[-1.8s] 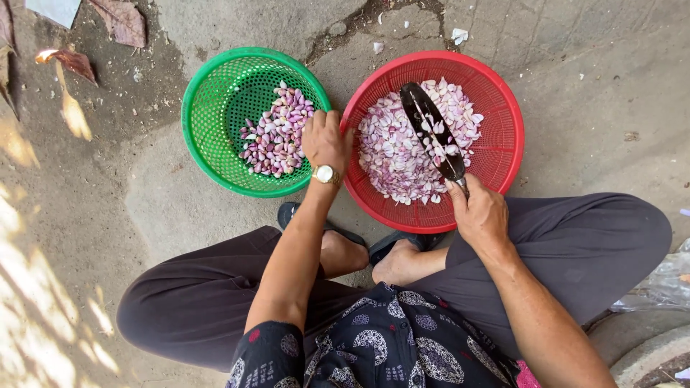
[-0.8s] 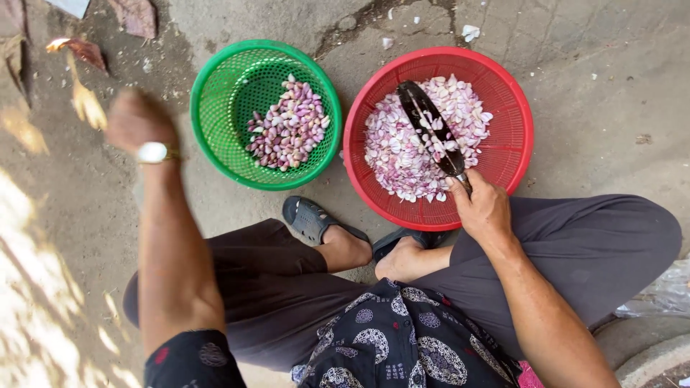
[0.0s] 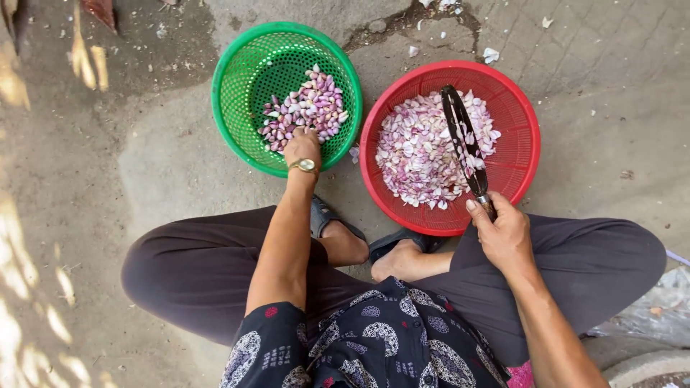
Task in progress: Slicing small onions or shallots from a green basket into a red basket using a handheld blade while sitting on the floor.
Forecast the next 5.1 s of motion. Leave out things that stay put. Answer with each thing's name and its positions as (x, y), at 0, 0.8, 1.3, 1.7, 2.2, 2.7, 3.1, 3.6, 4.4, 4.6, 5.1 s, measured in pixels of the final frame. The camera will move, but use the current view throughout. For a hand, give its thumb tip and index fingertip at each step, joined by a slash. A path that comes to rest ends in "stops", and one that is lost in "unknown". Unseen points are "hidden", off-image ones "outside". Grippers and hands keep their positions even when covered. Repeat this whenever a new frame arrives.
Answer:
dark handheld slicer blade: (465, 140) (439, 154) (435, 160) (434, 161) (426, 169) (427, 168) (431, 160) (445, 149) (425, 129) (411, 121) (389, 121)
small handful of peeled shallots: hidden (388, 148) (419, 169) (416, 165) hidden hidden hidden hidden hidden hidden hidden
left hand: (309, 139)/(310, 140) (376, 141)/(388, 143) (408, 163)/(419, 167) (410, 158)/(419, 162) (403, 156)/(409, 164) (411, 159)/(415, 158) (417, 158)/(422, 163) (310, 136)/(310, 131) (315, 139)/(312, 132) stops
right hand: (472, 202)/(476, 207) (455, 208)/(463, 201) (454, 211)/(461, 207) (454, 212)/(460, 209) (450, 219)/(460, 210) (450, 218)/(461, 209) (454, 210)/(463, 204) (461, 201)/(467, 203) (440, 185)/(448, 186) (427, 176)/(434, 176) (412, 175)/(419, 177)

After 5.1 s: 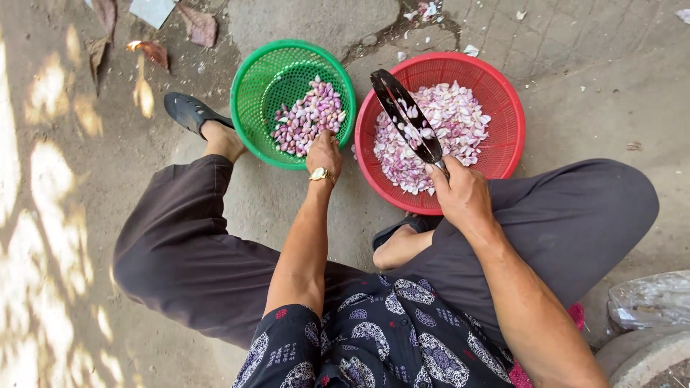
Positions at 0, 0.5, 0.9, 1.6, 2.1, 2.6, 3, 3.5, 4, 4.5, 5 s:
dark handheld slicer blade: (406, 116) (463, 142) (450, 139) (431, 169) (446, 153) (431, 167) (445, 152) (437, 162) (439, 150) (452, 145) (447, 146)
green plastic basket: (293, 105) (305, 119) (310, 116) stops
small handful of peeled shallots: hidden hidden (375, 136) (408, 154) (432, 167) (433, 164) (434, 163) hidden hidden hidden hidden
left hand: (335, 144)/(334, 138) (355, 135)/(354, 136) (369, 128)/(374, 128) (405, 156)/(412, 155) (413, 149)/(427, 158) (415, 144)/(426, 147) (427, 156)/(435, 161) (420, 151)/(426, 158) (418, 137)/(422, 144) (344, 126)/(344, 123) (341, 149)/(341, 146)
right hand: (429, 169)/(436, 172) (475, 198)/(473, 202) (471, 198)/(472, 196) (460, 214)/(471, 207) (463, 205)/(474, 204) (458, 211)/(468, 210) (464, 203)/(473, 203) (461, 209)/(472, 207) (462, 200)/(474, 198) (468, 197)/(479, 198) (461, 196)/(471, 196)

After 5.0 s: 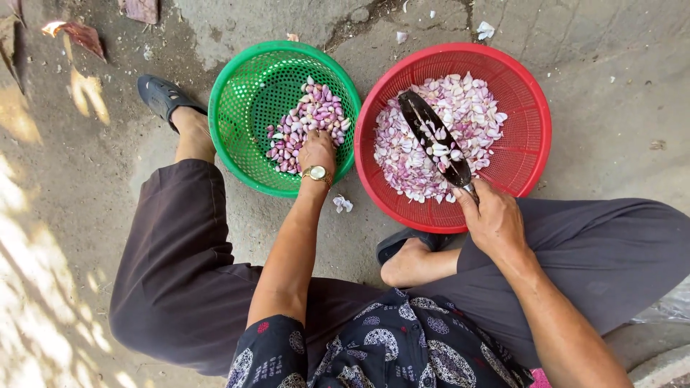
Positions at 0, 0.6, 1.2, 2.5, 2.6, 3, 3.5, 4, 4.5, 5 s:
dark handheld slicer blade: (434, 138) (434, 140) (422, 149) (425, 153) (426, 153) (452, 125) (447, 128) (426, 142) (416, 151) (434, 136)
left hand: (325, 146)/(325, 142) (329, 135)/(328, 132) (394, 138)/(406, 146) (408, 145)/(414, 141) (407, 146)/(413, 141) (425, 152)/(427, 149) (327, 152)/(319, 147) (350, 124)/(358, 118) (389, 142)/(397, 140) (402, 142)/(418, 149)
right hand: (454, 192)/(466, 189) (455, 194)/(464, 188) (452, 197)/(462, 191) (454, 204)/(466, 196) (454, 204)/(466, 195) (468, 185)/(480, 180) (468, 182)/(476, 184) (452, 194)/(461, 186) (451, 198)/(459, 190) (456, 189)/(464, 185)

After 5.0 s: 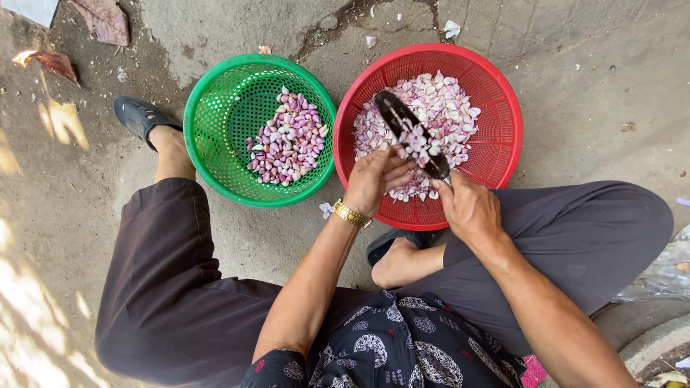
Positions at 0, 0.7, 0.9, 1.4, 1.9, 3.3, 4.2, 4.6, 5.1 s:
dark handheld slicer blade: (412, 135) (403, 153) (410, 142) (402, 152) (421, 129) (408, 144) (400, 152) (394, 155) (399, 150)
left hand: (381, 142)/(398, 149) (378, 140)/(387, 143) (389, 144)/(400, 153) (379, 142)/(385, 141) (401, 152)/(405, 154) (325, 151)/(320, 148) (319, 132)/(324, 138) (351, 139)/(372, 143) (372, 143)/(381, 148)
right hand: (437, 186)/(445, 181) (437, 200)/(447, 194) (439, 193)/(449, 189) (436, 200)/(446, 193) (442, 183)/(455, 179) (439, 190)/(447, 184) (436, 193)/(445, 187) stops

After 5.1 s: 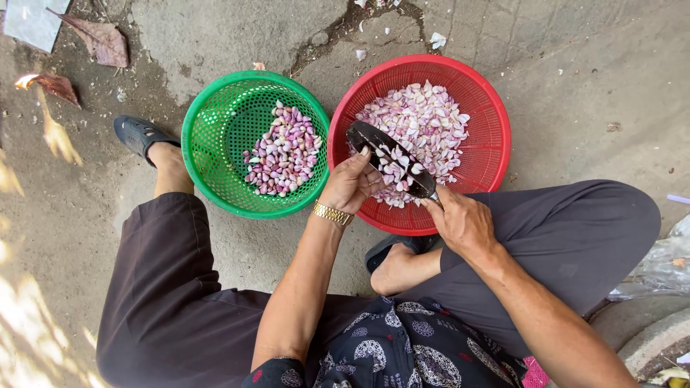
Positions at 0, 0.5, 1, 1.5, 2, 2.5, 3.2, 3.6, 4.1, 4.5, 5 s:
dark handheld slicer blade: (391, 160) (392, 160) (414, 135) (411, 135) (407, 140) (389, 159) (394, 157) (397, 155) (415, 135) (410, 140) (405, 145)
left hand: (364, 153)/(374, 158) (368, 150)/(373, 152) (393, 163)/(395, 163) (303, 174)/(308, 171) (301, 161)/(300, 157) (342, 138)/(368, 141) (371, 147)/(381, 155) (374, 147)/(381, 146) (386, 168)/(384, 157) (271, 164)/(266, 164) (292, 146)/(296, 149)
right hand: (428, 204)/(436, 191) (427, 205)/(435, 196) (436, 189)/(449, 179) (437, 187)/(448, 177) (433, 189)/(441, 182) (424, 200)/(433, 189) (427, 201)/(437, 190) (429, 204)/(438, 193) (438, 189)/(448, 188) (435, 189)/(444, 188) (430, 195)/(439, 190)

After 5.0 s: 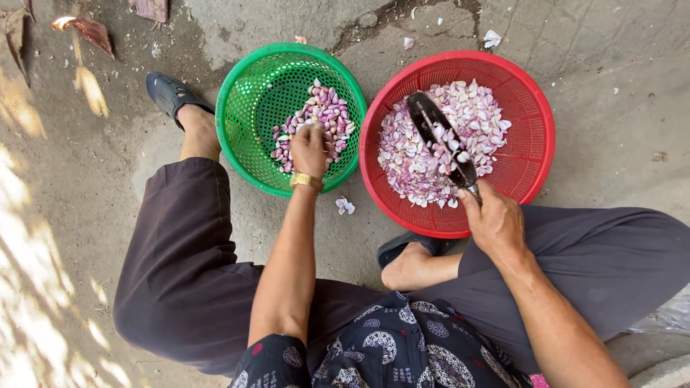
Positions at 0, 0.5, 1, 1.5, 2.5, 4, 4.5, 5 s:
dark handheld slicer blade: (442, 140) (424, 154) (427, 153) (448, 135) (450, 132) (428, 150) (427, 154) (449, 133)
left hand: (322, 128)/(325, 132) (387, 135)/(405, 145) (405, 147)/(408, 148) (434, 162)/(434, 160) (305, 134)/(301, 129) (409, 140)/(411, 151) (406, 138)/(412, 141) (428, 159)/(428, 158)

